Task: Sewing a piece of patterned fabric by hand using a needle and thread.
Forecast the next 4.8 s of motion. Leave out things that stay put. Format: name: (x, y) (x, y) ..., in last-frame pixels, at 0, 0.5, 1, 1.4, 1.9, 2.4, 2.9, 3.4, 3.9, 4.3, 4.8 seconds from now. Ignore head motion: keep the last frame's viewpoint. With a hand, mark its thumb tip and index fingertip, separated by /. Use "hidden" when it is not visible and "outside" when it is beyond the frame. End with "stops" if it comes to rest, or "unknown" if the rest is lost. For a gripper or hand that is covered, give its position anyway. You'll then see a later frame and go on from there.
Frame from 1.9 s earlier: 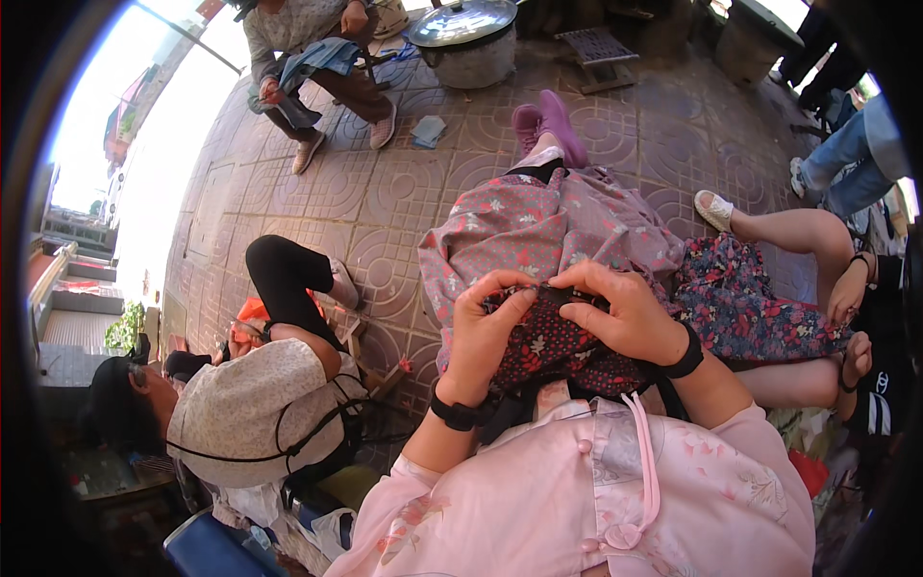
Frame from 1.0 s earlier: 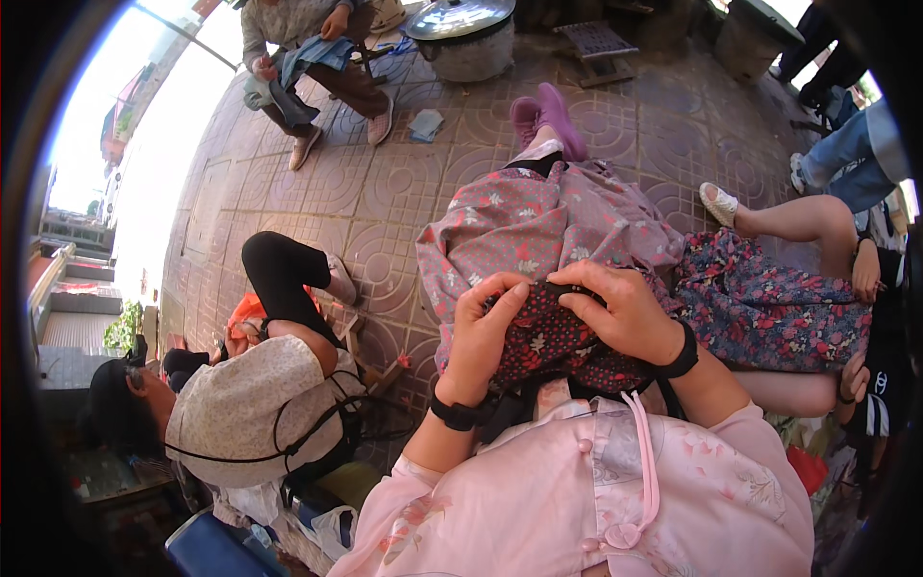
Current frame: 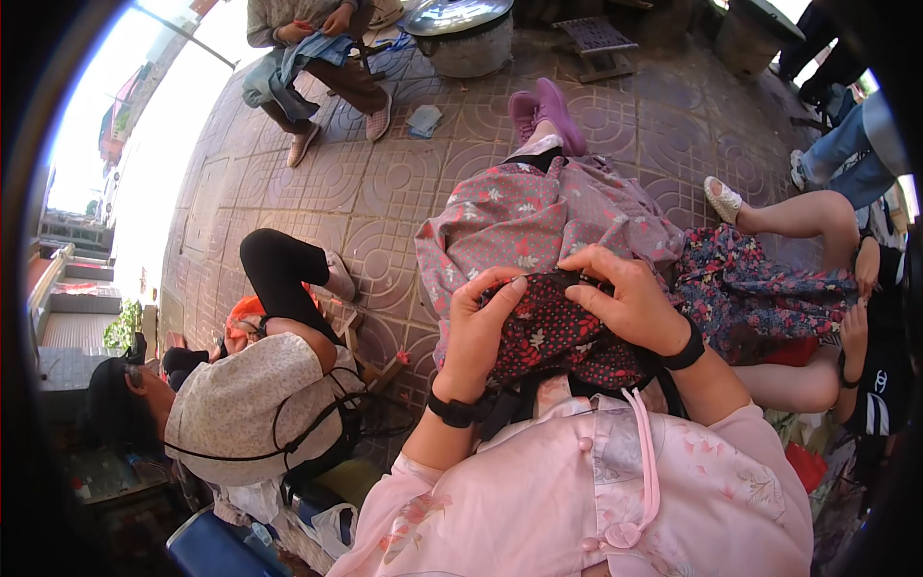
small black thread snips: (590, 281) (575, 288) (578, 288) (579, 286) (577, 287) (574, 289) (573, 293) (578, 291) (585, 292) (591, 290) (583, 292)

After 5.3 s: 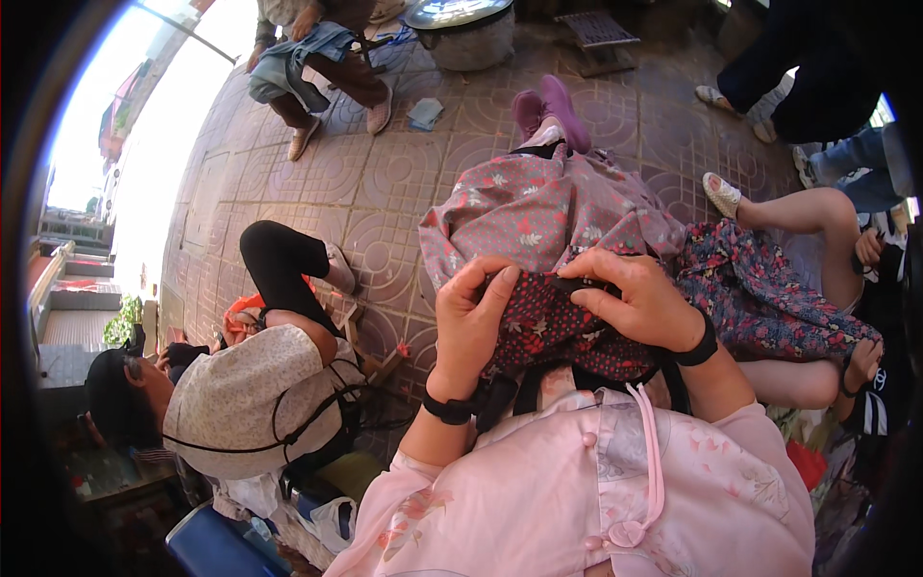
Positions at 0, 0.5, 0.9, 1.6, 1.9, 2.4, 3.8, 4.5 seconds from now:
red-dotted floral fabric: (544, 309) (550, 332) (553, 380) (517, 312) (523, 298) (522, 306) (538, 302) (531, 302)
small black thread snips: (586, 286) (603, 317) (598, 362) (541, 270) (540, 253) (540, 266) (596, 276) (580, 264)
left hand: (513, 273)/(518, 273) (517, 301)/(520, 298) (528, 344)/(525, 336) (493, 284)/(489, 275) (504, 268)/(505, 255) (503, 274)/(502, 266) (505, 285)/(509, 267) (490, 285)/(509, 274)
right hand: (579, 298)/(570, 275) (591, 337)/(584, 304) (587, 381)/(578, 348) (517, 293)/(516, 264) (521, 278)/(521, 251) (527, 278)/(524, 259) (590, 313)/(574, 300) (580, 294)/(553, 282)

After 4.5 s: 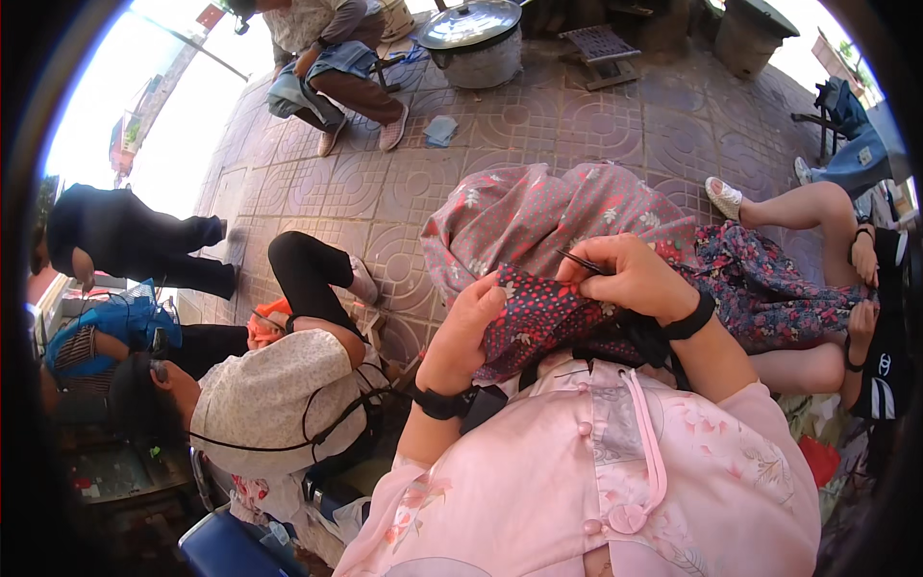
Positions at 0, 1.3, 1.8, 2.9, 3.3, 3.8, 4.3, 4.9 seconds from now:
red-dotted floral fabric: (545, 300) (541, 311) (547, 315) (531, 306) (535, 310) stops
small black thread snips: (587, 265) (572, 270) (573, 270) (569, 329) (572, 288) (563, 290) stops
left hand: (509, 285)/(525, 276) (518, 285)/(528, 284) (536, 296)/(538, 290) (520, 284)/(523, 282) (515, 282)/(521, 282) (514, 282)/(518, 279) (515, 283)/(520, 283) (521, 286)/(524, 284)
right hand: (588, 292)/(564, 282) (556, 290)/(555, 283) (555, 288)/(556, 277) (567, 352)/(549, 320) (561, 306)/(554, 274) (562, 306)/(551, 276) (558, 304)/(550, 278) (559, 299)/(550, 279)

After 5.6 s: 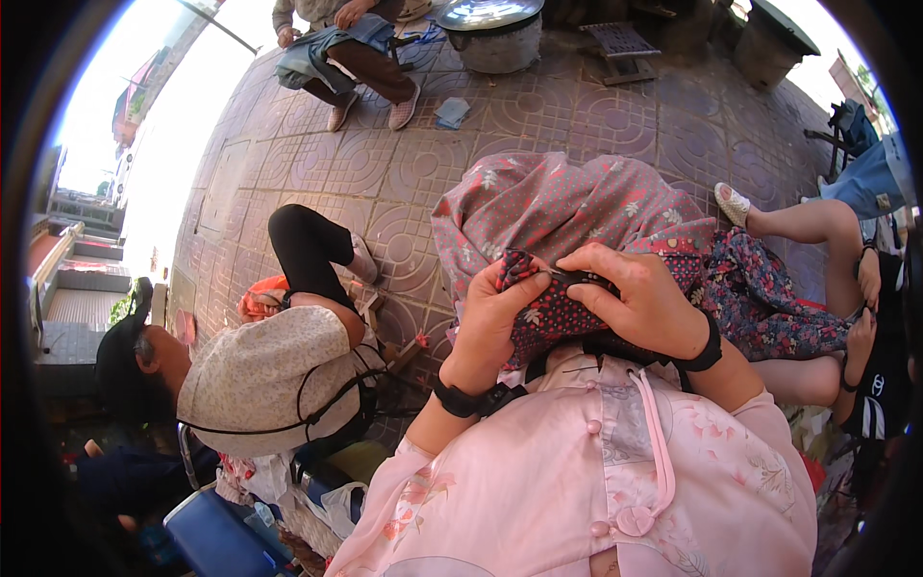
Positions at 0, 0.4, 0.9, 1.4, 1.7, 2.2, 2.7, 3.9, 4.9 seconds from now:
red-dotted floral fabric: (554, 307) (555, 304) (550, 293) (549, 304) (549, 304) (548, 292) (542, 302) (551, 373) (533, 313)
small black thread snips: (580, 278) (582, 278) (587, 273) (567, 274) (567, 275) (584, 262) (567, 277) (600, 366) (581, 295)
left hand: (543, 275)/(545, 272) (546, 275)/(548, 271) (534, 268)/(538, 264) (538, 277)/(540, 267) (538, 279)/(542, 271) (527, 269)/(539, 265) (526, 269)/(532, 266) (533, 341)/(549, 330) (507, 275)/(523, 280)
right hand: (580, 292)/(571, 268) (578, 291)/(570, 270) (578, 287)/(571, 261) (570, 286)/(560, 262) (567, 288)/(557, 267) (575, 280)/(568, 252) (566, 289)/(555, 263) (586, 379)/(578, 352) (570, 309)/(560, 281)

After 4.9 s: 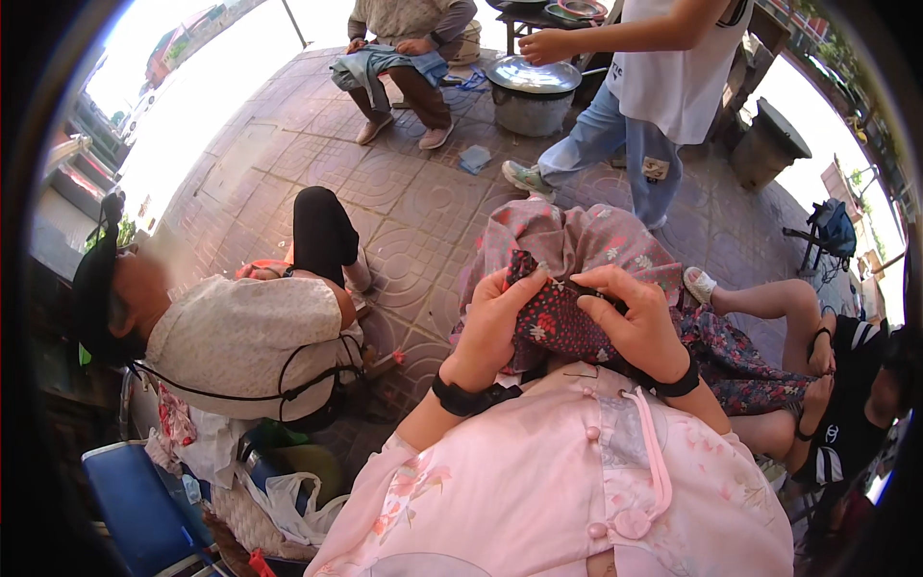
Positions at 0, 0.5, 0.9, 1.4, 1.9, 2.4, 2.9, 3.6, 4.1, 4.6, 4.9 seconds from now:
red-dotted floral fabric: (552, 306) (540, 292) (541, 266) (541, 254) (533, 253) (535, 257) (533, 256) (522, 255) (541, 279) (537, 262) (527, 263)
small black thread snips: (594, 294) (580, 281) (576, 250) (568, 236) (558, 232) (550, 237) (554, 227) (552, 239) (580, 205) (573, 231) (558, 256)
left hand: (537, 272)/(547, 280) (522, 257)/(534, 264) (525, 235)/(535, 239) (525, 224)/(535, 228) (514, 223)/(525, 226) (518, 227)/(528, 230) (513, 227)/(523, 229) (494, 223)/(502, 226) (520, 257)/(522, 257) (510, 229)/(516, 229) (511, 222)/(518, 222)
right hand: (584, 305)/(579, 282) (567, 294)/(562, 270) (564, 260)/(558, 239) (556, 241)/(551, 228) (544, 241)/(539, 233) (543, 243)/(536, 230) (549, 232)/(543, 225) (542, 249)/(536, 229) (577, 207)/(569, 201) (562, 237)/(557, 219) (548, 264)/(539, 247)

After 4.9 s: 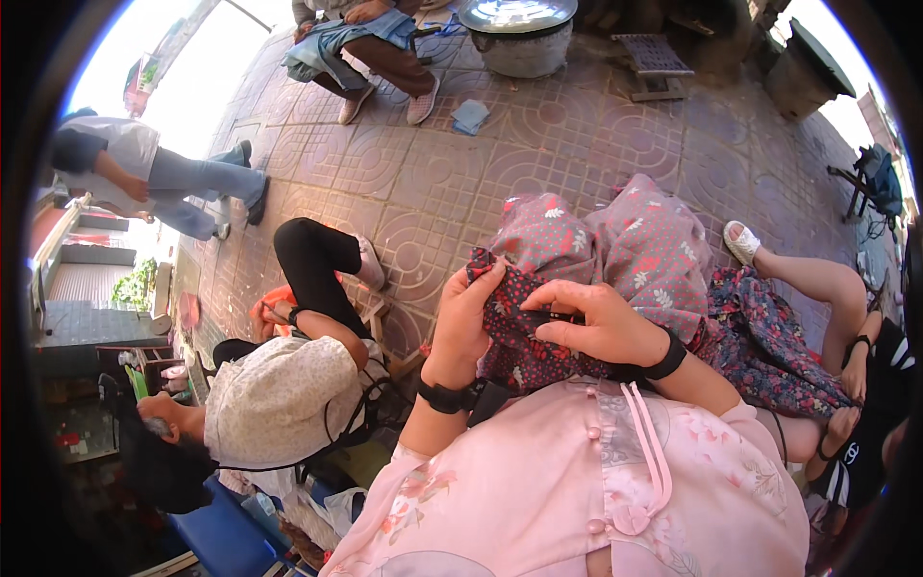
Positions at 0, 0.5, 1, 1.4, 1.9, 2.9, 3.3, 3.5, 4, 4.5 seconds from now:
small black thread snips: (557, 316) (554, 284) (562, 283) (565, 290) stops
left hand: (498, 266)/(507, 263) (520, 284)/(521, 271) (515, 272)/(515, 272) (513, 284)/(518, 278) (517, 293)/(518, 283) (517, 291)/(520, 285) (506, 283)/(511, 276) (505, 282)/(509, 275) (509, 280)/(514, 274) (522, 290)/(521, 282)
right hand: (543, 330)/(533, 303) (548, 299)/(539, 277) (549, 296)/(541, 271) (549, 302)/(546, 273) (551, 305)/(546, 280) stops

